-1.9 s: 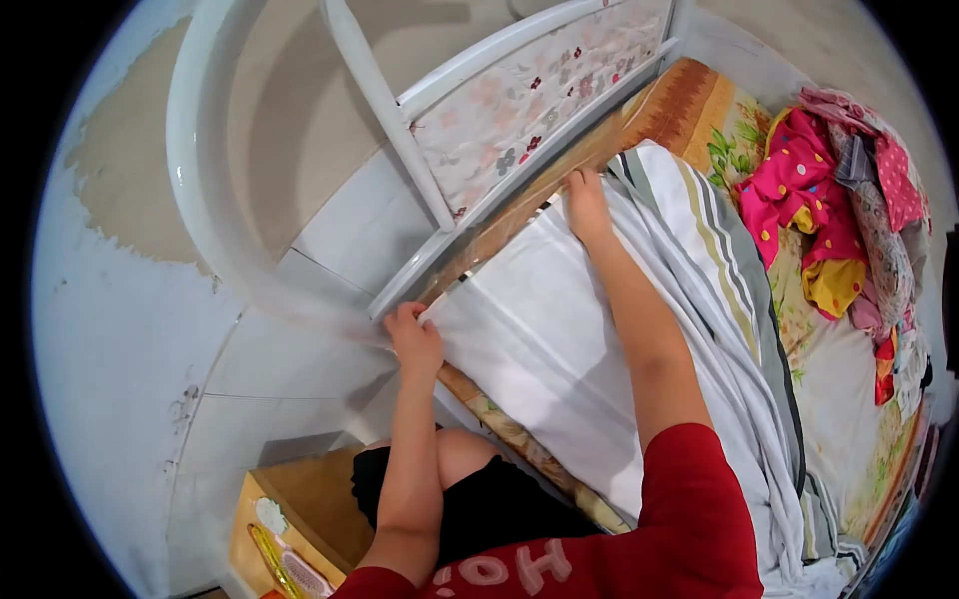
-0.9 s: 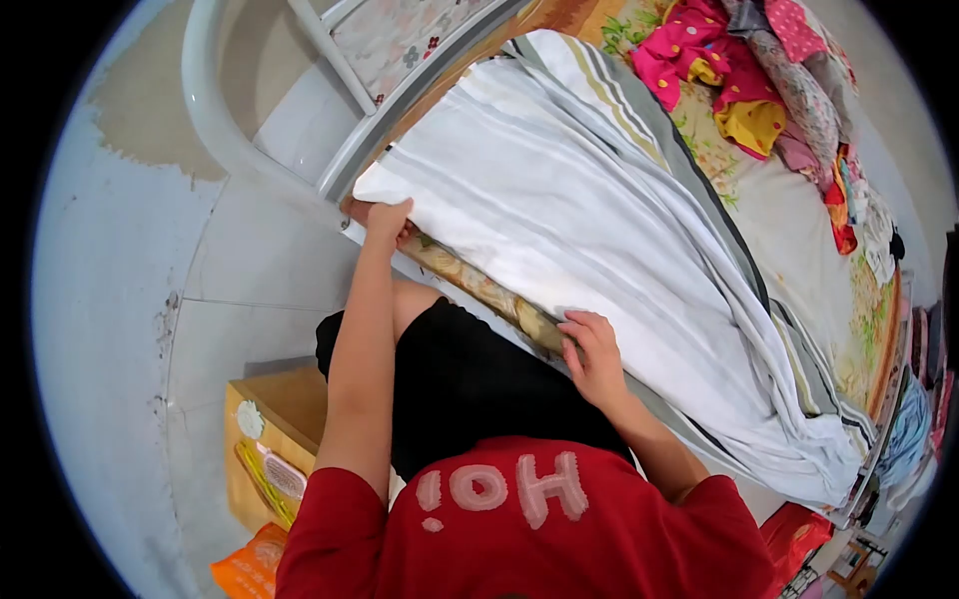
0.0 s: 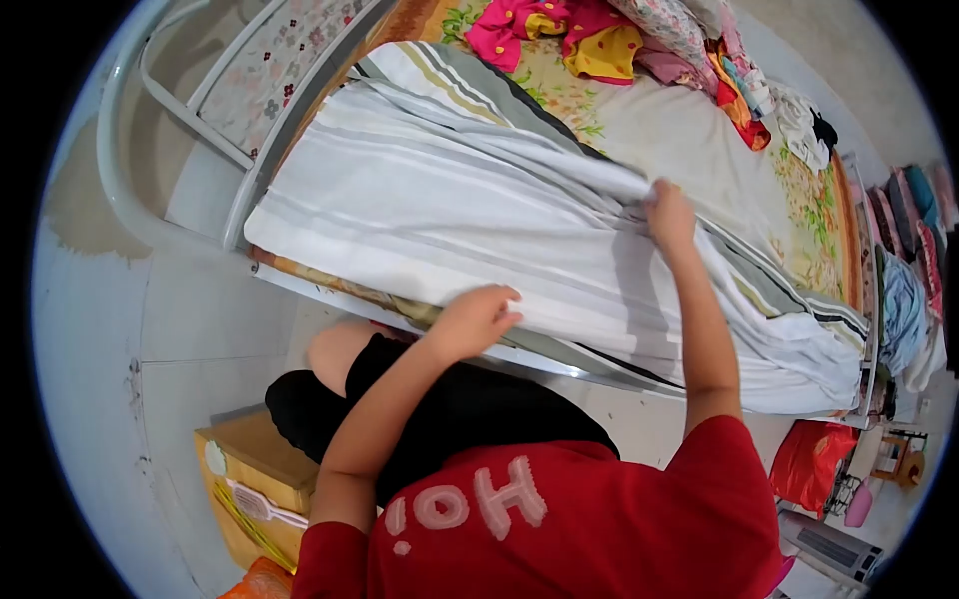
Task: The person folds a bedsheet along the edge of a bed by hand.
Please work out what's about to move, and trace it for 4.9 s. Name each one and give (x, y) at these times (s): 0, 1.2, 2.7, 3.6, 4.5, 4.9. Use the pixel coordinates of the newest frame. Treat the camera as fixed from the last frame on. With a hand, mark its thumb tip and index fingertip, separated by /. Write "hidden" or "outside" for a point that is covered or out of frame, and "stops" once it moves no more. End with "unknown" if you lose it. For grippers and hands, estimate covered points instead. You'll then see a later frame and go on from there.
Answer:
white and olive striped bedsheet: (577, 247) (615, 237) (589, 237) (609, 264) (677, 280) (673, 277)
left hand: (512, 316)/(511, 299) (535, 335)/(513, 323) (463, 265)/(455, 258) (443, 289)/(433, 290) (681, 373)/(697, 339) (679, 374)/(693, 340)
right hand: (651, 204)/(657, 189) (651, 128)/(651, 127) (557, 293)/(559, 287) (638, 372)/(639, 361) (730, 257)/(748, 241) (712, 287)/(721, 270)

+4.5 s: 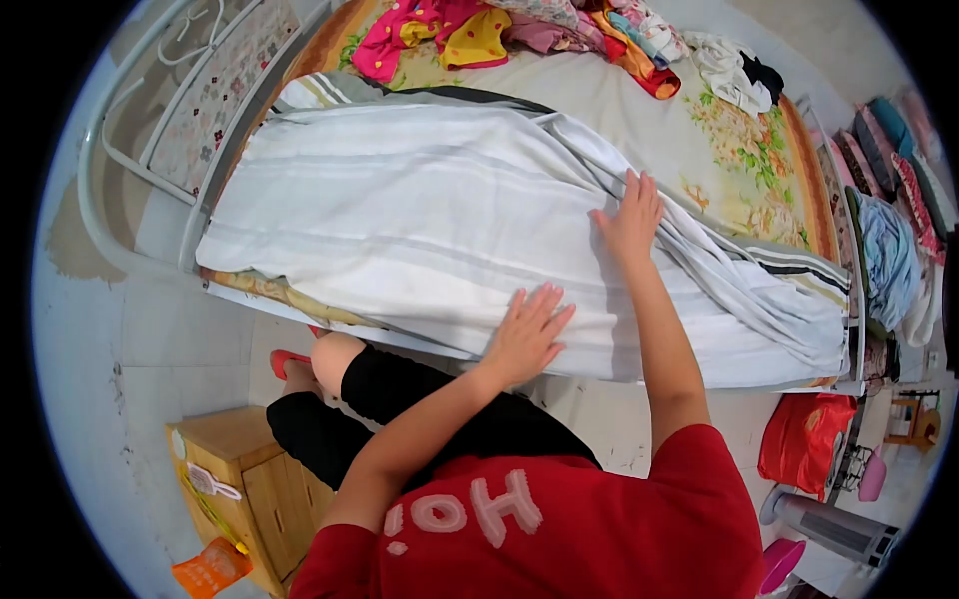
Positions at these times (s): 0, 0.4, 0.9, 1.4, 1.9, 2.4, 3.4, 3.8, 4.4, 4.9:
white and olive striped bedsheet: (532, 240) (535, 239) (525, 235) (537, 250) (575, 261) (576, 249) (569, 256) (577, 249) (578, 257) (578, 260)
left hand: (556, 343)/(563, 301) (562, 346)/(570, 305) (561, 332)/(566, 302) (580, 333)/(574, 330) (621, 334)/(606, 312) (634, 327)/(610, 303) (633, 324)/(612, 298) (632, 325)/(611, 298) (569, 256)/(559, 250) (571, 263)/(573, 251)
right hand: (608, 207)/(623, 183) (595, 244)/(600, 224) (582, 248)/(598, 221) (599, 240)/(635, 196) (618, 190)/(623, 175) (628, 226)/(621, 207) (610, 255)/(602, 227) (631, 204)/(627, 182) (616, 309)/(607, 272) (608, 300)/(605, 251)

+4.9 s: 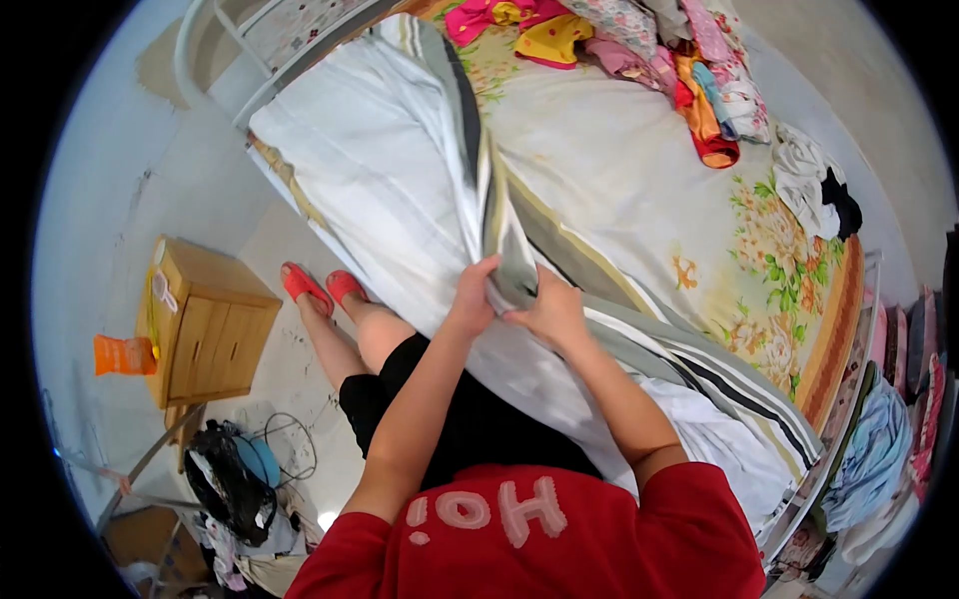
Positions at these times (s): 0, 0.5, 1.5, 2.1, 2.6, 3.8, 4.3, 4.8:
white and olive striped bedsheet: (506, 262) (518, 252) (505, 253) (504, 264) (519, 285) (570, 294) (560, 312) (557, 329)
left hand: (496, 260)/(510, 253) (504, 320)/(485, 284) (376, 252)/(379, 260) (359, 249)/(365, 261) (386, 284)/(371, 276) (581, 260)/(569, 257) (432, 282)/(431, 270) (591, 439)/(613, 416)
right hand: (513, 313)/(539, 268) (622, 202)/(629, 180) (494, 366)/(499, 364) (488, 383)/(493, 379) (517, 404)/(519, 400) (618, 390)/(619, 379) (635, 442)/(643, 428) (612, 433)/(628, 425)

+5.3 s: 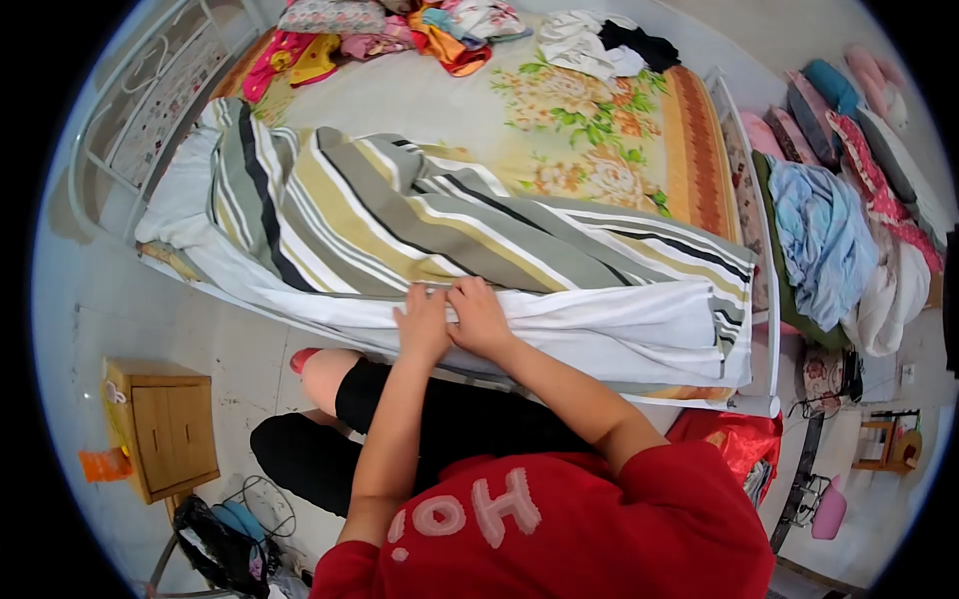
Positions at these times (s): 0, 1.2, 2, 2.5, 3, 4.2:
white and olive striped bedsheet: (412, 252) (635, 331) (578, 292) (569, 285) (624, 291) (443, 266)
left hand: (445, 324)/(443, 294) (610, 377)/(609, 348) (651, 363)/(659, 326) (627, 373)/(654, 338) (637, 352)/(676, 315) (340, 194)/(347, 194)
right hand: (458, 321)/(458, 300) (767, 405)/(760, 372) (750, 348)/(752, 352) (725, 358)/(731, 363) (794, 329)/(798, 332) (559, 316)/(561, 312)

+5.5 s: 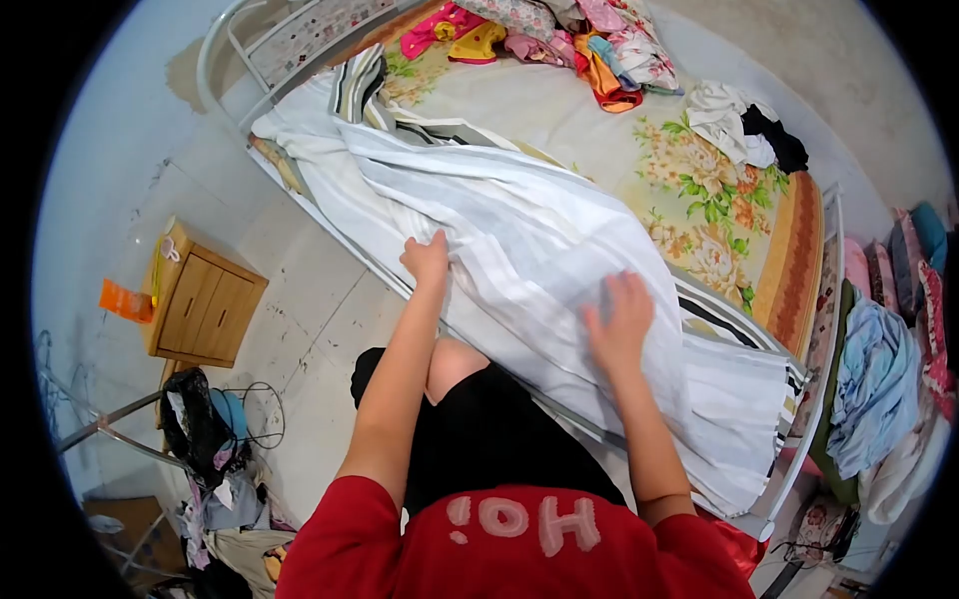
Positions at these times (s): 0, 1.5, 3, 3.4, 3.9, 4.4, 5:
white and olive striped bedsheet: (517, 262) (512, 291) (646, 325) (633, 330) (670, 360) (687, 380) (659, 359)
left hand: (442, 230)/(413, 241) (364, 297)/(356, 294) (734, 286)/(737, 276) (702, 411)/(727, 386) (662, 484)/(706, 461) (714, 467)/(731, 454) (683, 472)/(702, 463)
right hand: (593, 306)/(618, 275) (561, 413)/(554, 389) (824, 383)/(825, 386) (796, 389)/(802, 391) (743, 485)/(762, 486) (791, 488)/(795, 488) (773, 461)/(782, 456)

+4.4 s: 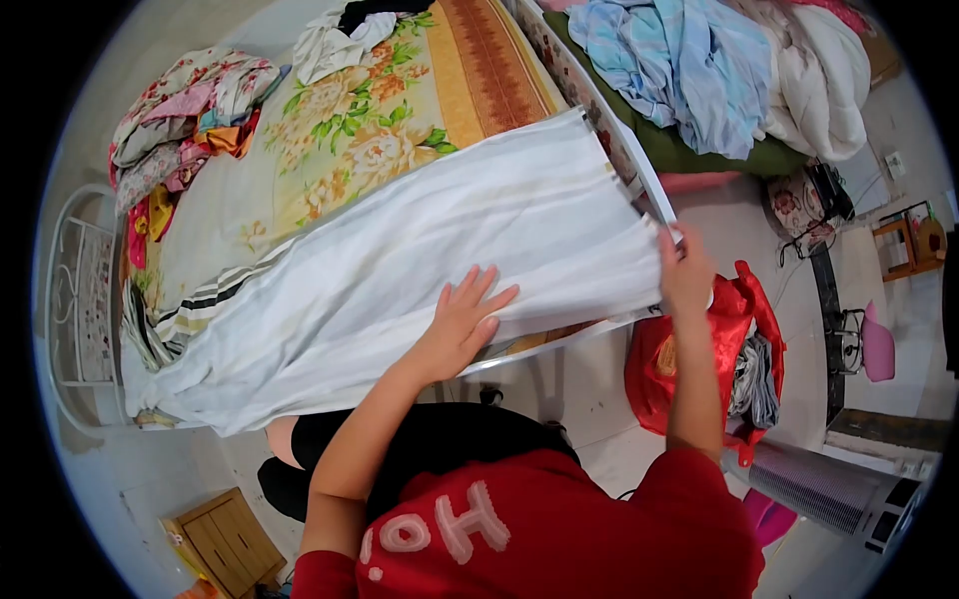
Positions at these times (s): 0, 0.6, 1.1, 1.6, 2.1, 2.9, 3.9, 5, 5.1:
white and olive striped bedsheet: (363, 299) (353, 299) (329, 300) (313, 317) (315, 316) (321, 301) (340, 296) (305, 310) (301, 316)
left hand: (497, 326)/(514, 292) (505, 347)/(518, 319) (327, 239)/(323, 222) (302, 254)/(297, 248) (326, 378)/(316, 370) (306, 299)/(304, 300) (432, 356)/(423, 317) (313, 285)/(311, 264) (298, 283)/(298, 259)
right hand: (663, 237)/(672, 231) (611, 233)/(615, 219) (504, 157)/(500, 144) (530, 150)/(531, 141) (591, 297)/(590, 290) (628, 225)/(628, 213) (598, 263)/(611, 239) (542, 212)/(536, 176) (548, 197)/(541, 170)

